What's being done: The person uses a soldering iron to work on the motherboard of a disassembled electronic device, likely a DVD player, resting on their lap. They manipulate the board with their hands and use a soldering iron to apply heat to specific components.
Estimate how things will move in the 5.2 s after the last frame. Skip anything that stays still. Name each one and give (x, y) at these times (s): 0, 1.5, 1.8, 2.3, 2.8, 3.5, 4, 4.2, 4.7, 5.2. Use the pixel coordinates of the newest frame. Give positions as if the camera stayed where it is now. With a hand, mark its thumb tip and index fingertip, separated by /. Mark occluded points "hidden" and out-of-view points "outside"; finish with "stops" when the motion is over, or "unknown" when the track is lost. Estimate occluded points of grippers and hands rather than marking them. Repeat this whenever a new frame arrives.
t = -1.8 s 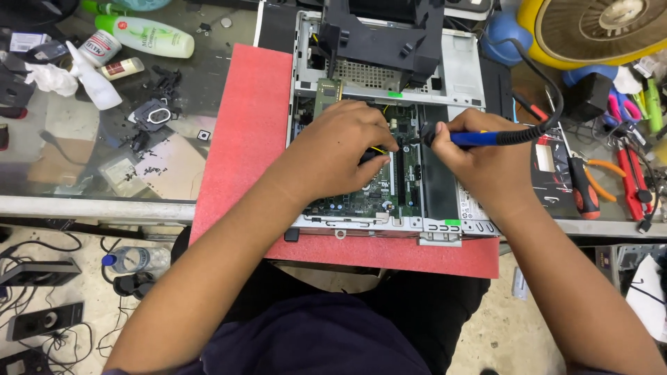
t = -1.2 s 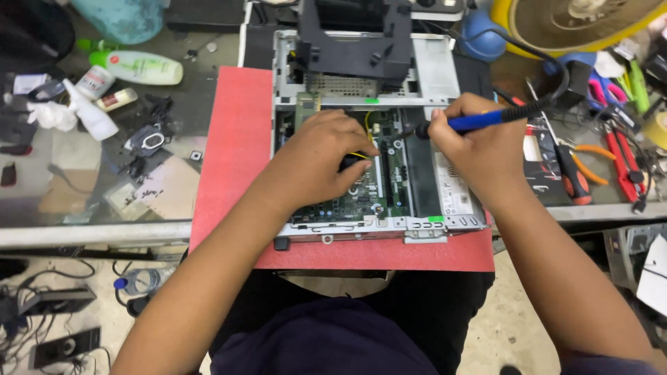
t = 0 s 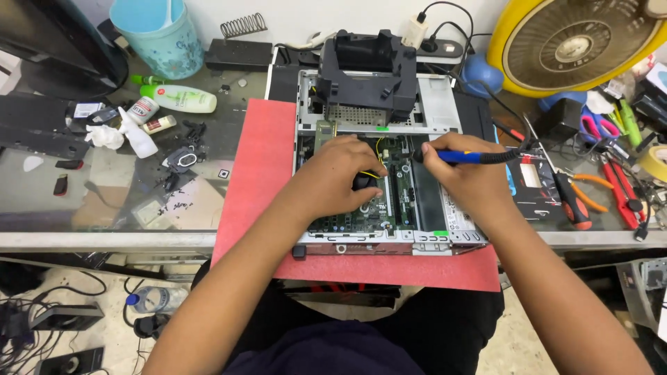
blue soldering iron: (450, 156) (437, 159) (439, 156) (538, 117) (620, 129) (593, 99) (567, 42) (564, 51) (555, 57) (550, 64)
crumpled white tissue: (491, 209) (491, 209) (491, 209) (491, 209) (491, 209) (491, 209) (491, 209) (491, 209) (534, 174) (588, 179)
black plastic front panel: (475, 119) (475, 119) (475, 119) (475, 119) (475, 119) (475, 119) (475, 119) (475, 119) (527, 132) (618, 122)
left hand: (378, 191)/(382, 172) (379, 193)/(382, 174) (382, 195)/(387, 176) (397, 186)/(398, 170) (509, 164)/(516, 161) (617, 117)/(598, 111) (571, 55)/(559, 29) (572, 58)/(574, 53) (567, 58)/(571, 51) (565, 63)/(569, 60)
right hand: (424, 144)/(429, 150) (410, 151)/(418, 152) (415, 151)/(421, 154) (499, 103)/(507, 133) (579, 128)/(599, 157) (610, 78)/(596, 83) (523, 228)/(552, 185) (505, 222)/(500, 191) (541, 191)/(546, 174) (580, 201)/(586, 175)

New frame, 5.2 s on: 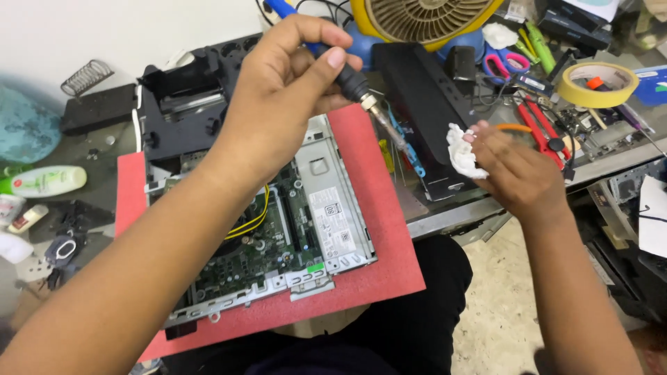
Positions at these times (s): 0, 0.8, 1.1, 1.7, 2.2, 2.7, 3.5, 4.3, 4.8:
blue soldering iron: (325, 57) (256, 91) (221, 107) (219, 110) (245, 114) (244, 127) (205, 122) (212, 133) (219, 137)
crumpled white tissue: (464, 152) (459, 178) (457, 188) (457, 188) (450, 235) (447, 257) (350, 166) stops
black plastic front panel: (425, 106) (388, 127) (356, 159) stops
left hand: (340, 53)/(346, 46) (267, 96)/(251, 74) (237, 115)/(223, 97) (237, 121)/(242, 120) (259, 120)/(260, 117) (253, 126)/(256, 123) (212, 127)/(186, 99) (220, 140)/(206, 116) (233, 143)/(214, 116)
right hand: (467, 176)/(466, 145) (411, 179)/(404, 185) (403, 180)/(406, 190) (403, 181)/(397, 186) (448, 202)/(468, 167) (443, 257)/(459, 243) (402, 172)/(383, 158) (408, 189)/(413, 186) (425, 183)/(421, 193)

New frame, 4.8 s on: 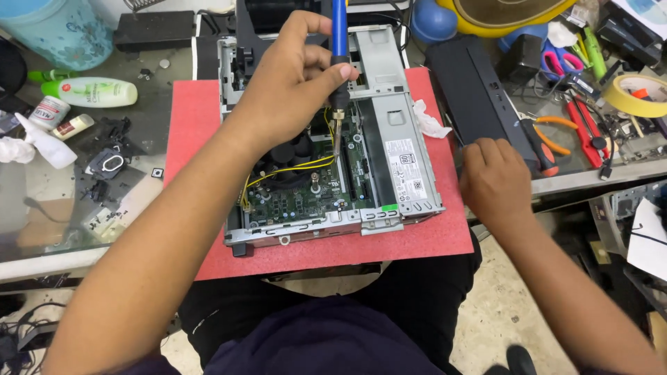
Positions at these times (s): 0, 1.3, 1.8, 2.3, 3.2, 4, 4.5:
blue soldering iron: (340, 63) (354, 69) (370, 76) (377, 75) (427, 58) (430, 58) (401, 31)
small red screwdriver: hidden (536, 104) (484, 70) (473, 112) (484, 55) (477, 76) (485, 109)
metal tweezers: hidden (509, 94) (459, 81) (463, 71) (475, 40) (474, 43) (443, 48)
left hand: (353, 71)/(339, 41) (357, 79)/(375, 82) (382, 89)/(393, 88) (387, 93)/(401, 95) (464, 76)/(456, 87) (471, 66)/(474, 51) (437, 39)/(442, 15)
right hand: (483, 157)/(479, 165) (577, 92)/(580, 88) (508, 41)/(515, 36) (500, 110)/(508, 109) (499, 54)/(502, 25) (451, 97)/(463, 85) (475, 96)/(481, 98)

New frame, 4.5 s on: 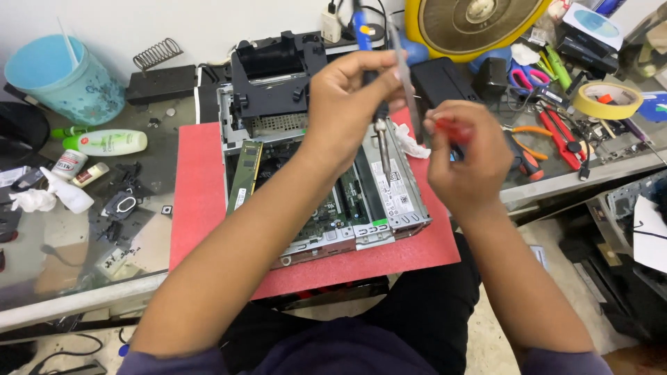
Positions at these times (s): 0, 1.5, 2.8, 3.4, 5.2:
blue soldering iron: (369, 71) (406, 57) (411, 145) (408, 183) (352, 208)
small red screwdriver: (448, 128) hidden (416, 124) stops
metal tweezers: (405, 81) hidden (289, 223) (253, 223) hidden
left hand: (400, 75)/(401, 55) (386, 75)/(382, 63) (277, 236)/(279, 224) (269, 227)/(251, 214) unknown
right hand: (438, 118)/(443, 119) (402, 11)/(399, 38) (400, 143)/(401, 149) (394, 195)/(403, 174) (323, 215)/(328, 219)

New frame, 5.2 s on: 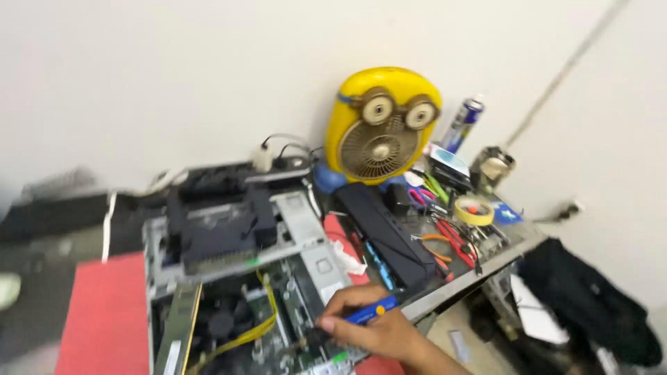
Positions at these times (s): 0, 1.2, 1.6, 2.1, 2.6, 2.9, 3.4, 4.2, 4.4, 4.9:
blue soldering iron: (352, 319) (414, 303) (401, 291) (391, 306) (393, 300) (383, 291) (375, 292) (370, 289) stops
metal tweezers: hidden (228, 335) (287, 346) (303, 345) (293, 339) hidden hidden (303, 321) (305, 321) (304, 315)
right hand: (322, 323)/(324, 326) (389, 285)/(383, 296) (378, 281)/(379, 294) (365, 292)/(377, 307) (365, 286)/(378, 303) (360, 275)/(374, 293) (348, 282)/(362, 295) stops

